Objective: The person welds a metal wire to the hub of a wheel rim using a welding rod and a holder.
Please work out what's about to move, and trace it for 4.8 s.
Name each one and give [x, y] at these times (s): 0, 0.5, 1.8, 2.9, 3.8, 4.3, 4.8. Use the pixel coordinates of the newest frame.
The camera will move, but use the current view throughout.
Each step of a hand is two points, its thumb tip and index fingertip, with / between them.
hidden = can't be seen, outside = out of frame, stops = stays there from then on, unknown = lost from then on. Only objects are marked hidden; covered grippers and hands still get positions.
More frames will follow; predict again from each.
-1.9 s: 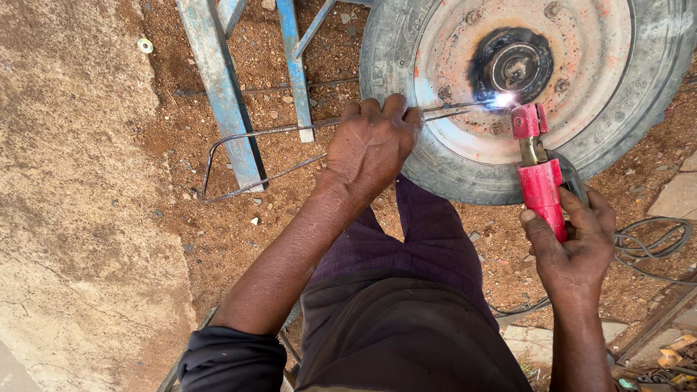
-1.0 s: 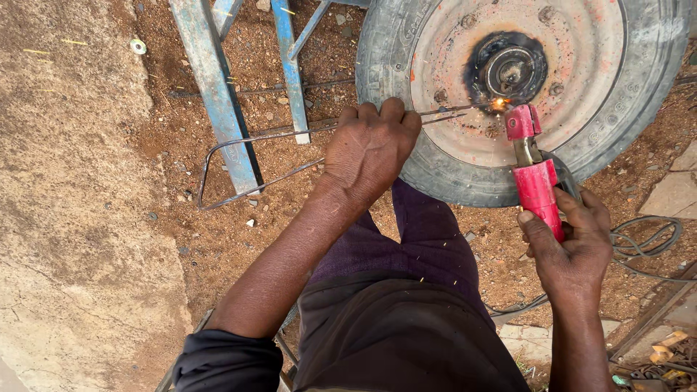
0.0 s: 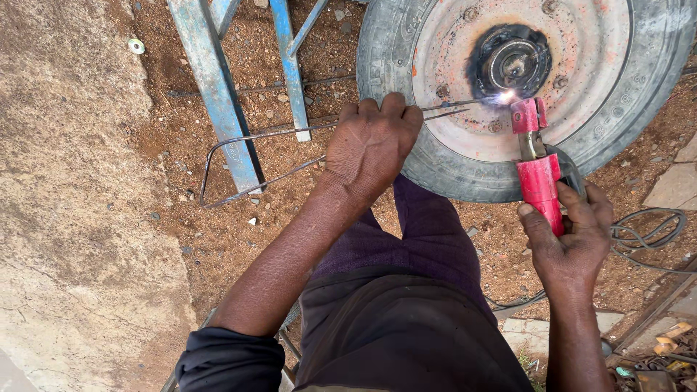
red welding electrode holder: [538, 172] [553, 166] [566, 182] [533, 184] [513, 168] [574, 190] [560, 168]
bent metal wire: [308, 128] [313, 121] [312, 107] [304, 125] [336, 128] [319, 102] [299, 134]
left hand: [396, 132]/[398, 123] [393, 109]/[402, 94] [396, 126]/[404, 112] [398, 145]/[397, 136] [410, 113]/[409, 111] [392, 115]/[403, 105] [384, 108]/[403, 101]
right hand: [525, 209]/[551, 188] [542, 204]/[557, 183] [555, 223]/[567, 208] [527, 225]/[561, 200] [460, 179]/[477, 151] [567, 229]/[598, 209] [572, 205]/[598, 180]

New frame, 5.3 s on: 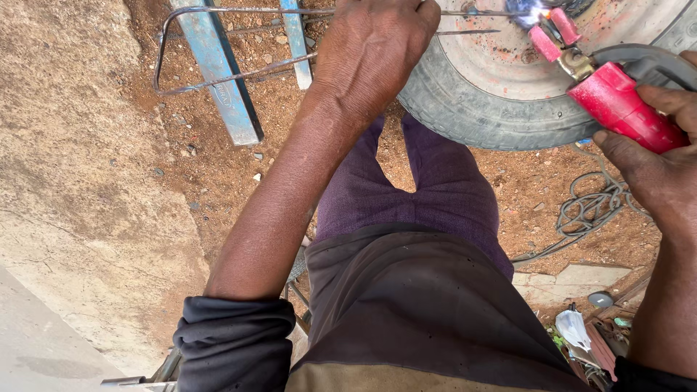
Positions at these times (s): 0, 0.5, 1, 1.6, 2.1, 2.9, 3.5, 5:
red welding electrode holder: [599, 87] [582, 104] [583, 103] [613, 104] [597, 117] [593, 113] [594, 110] hidden
bent metal wire: [310, 12] [305, 23] [301, 24] [299, 26] [307, 25] [306, 29] [309, 28] [351, 95]
left hand: [401, 26]/[416, 8] [403, 41]/[412, 22] [403, 45]/[412, 29] [415, 49]/[410, 48] [411, 51]/[413, 40] [415, 56]/[411, 48] [412, 52]/[414, 43] [351, 84]/[362, 72]
right hand: [599, 134]/[644, 105] [594, 146]/[628, 112] [609, 143]/[623, 117] [627, 144]/[646, 112] [595, 166]/[633, 131] [592, 161]/[636, 125] [595, 160]/[638, 113] [623, 92]/[659, 56]

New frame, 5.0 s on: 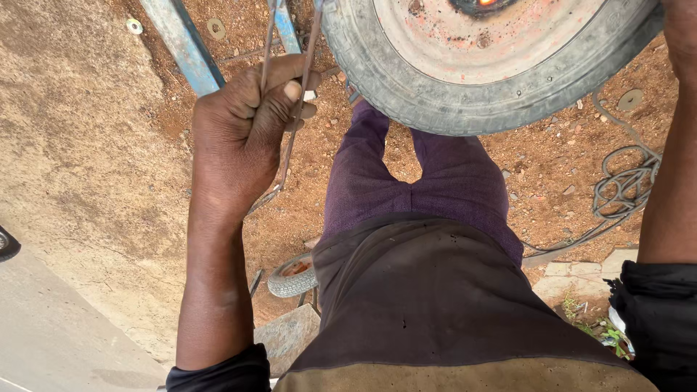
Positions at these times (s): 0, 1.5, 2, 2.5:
bent metal wire: [296, 93] hidden hidden [308, 167]

